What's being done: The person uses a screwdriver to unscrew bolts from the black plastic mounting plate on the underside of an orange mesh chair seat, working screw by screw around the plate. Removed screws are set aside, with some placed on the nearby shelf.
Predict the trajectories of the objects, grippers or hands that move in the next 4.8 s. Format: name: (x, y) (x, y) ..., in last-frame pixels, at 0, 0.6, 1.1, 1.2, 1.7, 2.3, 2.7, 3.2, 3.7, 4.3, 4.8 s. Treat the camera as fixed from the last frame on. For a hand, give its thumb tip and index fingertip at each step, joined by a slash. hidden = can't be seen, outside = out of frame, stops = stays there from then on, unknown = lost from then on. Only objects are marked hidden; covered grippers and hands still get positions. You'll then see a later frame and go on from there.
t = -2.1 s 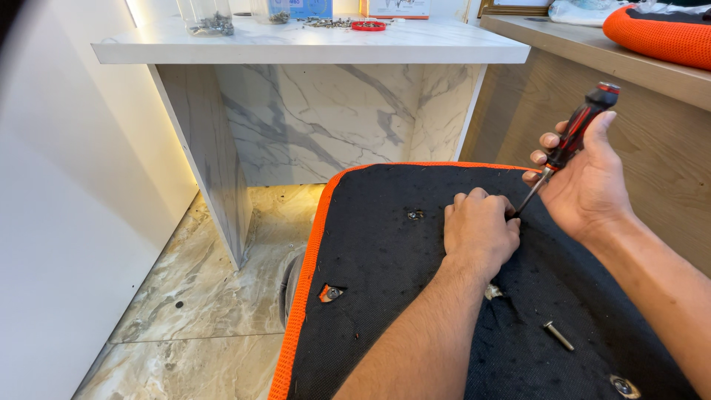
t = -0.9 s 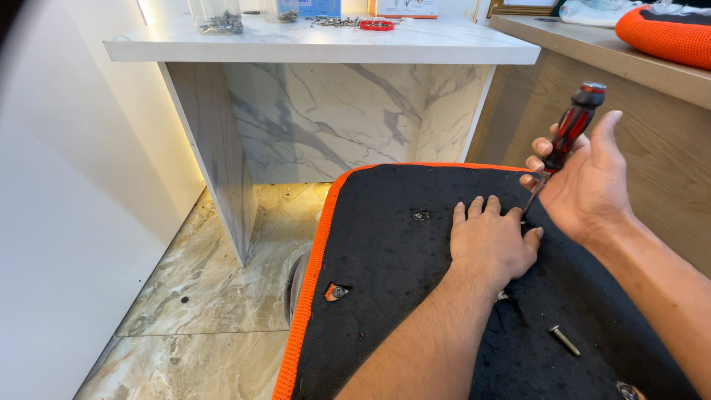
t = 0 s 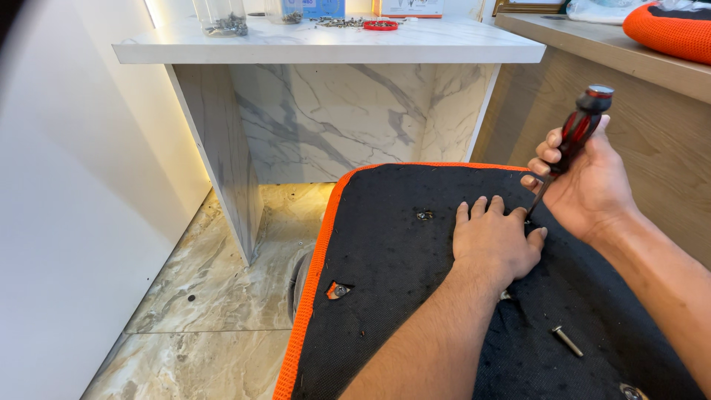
left hand: (543, 233)/(521, 209) (542, 233)/(520, 209) (543, 232)/(521, 209) (543, 232)/(520, 208) (542, 231)/(519, 210) (540, 230)/(518, 208) (538, 231)/(501, 196) (538, 228)/(498, 200) (539, 229)/(498, 199) (539, 228)/(504, 202) (539, 228)/(511, 205)
right hand: (615, 108)/(554, 138) (611, 115)/(563, 138) (618, 114)/(553, 137) (614, 118)/(557, 136) (626, 117)/(559, 140) (617, 113)/(560, 135) (612, 114)/(558, 139) (618, 117)/(568, 145) (616, 120)/(562, 139) (610, 117)/(555, 139) (618, 116)/(563, 141)

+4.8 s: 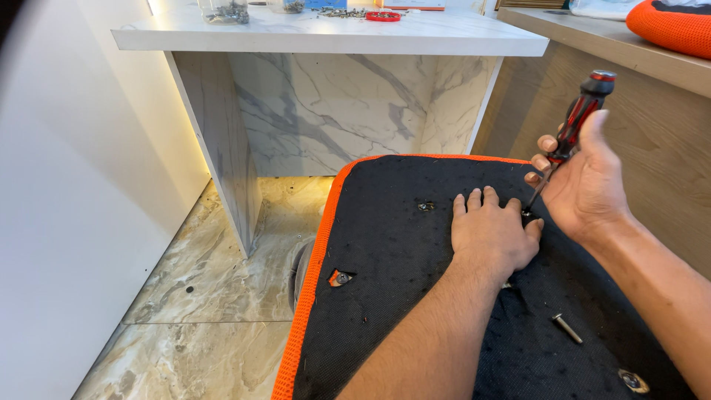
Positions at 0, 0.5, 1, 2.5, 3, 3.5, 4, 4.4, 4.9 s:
red and black screwdriver: (567, 138) (607, 148) (597, 194) (594, 199) (596, 195) (561, 145) (503, 109) (470, 127) (457, 134)
small metal screw: (526, 212) hidden hidden (525, 226) (526, 227) (527, 216) hidden hidden hidden
left hand: (539, 224)/(511, 201) (539, 224)/(527, 211) (518, 213)/(520, 197) (529, 232)/(530, 229) (532, 234)/(529, 220) (435, 239)/(410, 213) (438, 230)/(428, 204) (435, 216)/(426, 202) (434, 214)/(424, 210)
right hand: (622, 112)/(566, 136) (672, 120)/(603, 134) (628, 152)/(594, 170) (626, 158)/(592, 175) (630, 159)/(593, 173) (575, 114)/(554, 119) (504, 86)/(501, 71) (500, 85)/(460, 92) (488, 93)/(445, 104)

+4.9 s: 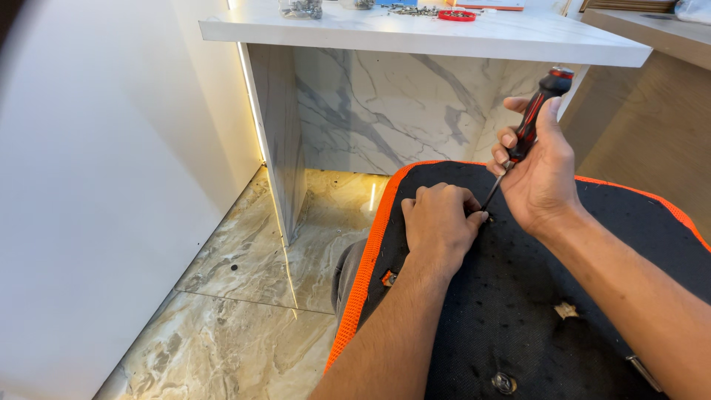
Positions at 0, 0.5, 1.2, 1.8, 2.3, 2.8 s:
right hand: (563, 98)/(511, 107) (552, 87)/(515, 102) (578, 82)/(522, 119) (584, 83)/(524, 125) (596, 86)/(522, 115) (582, 86)/(517, 116)

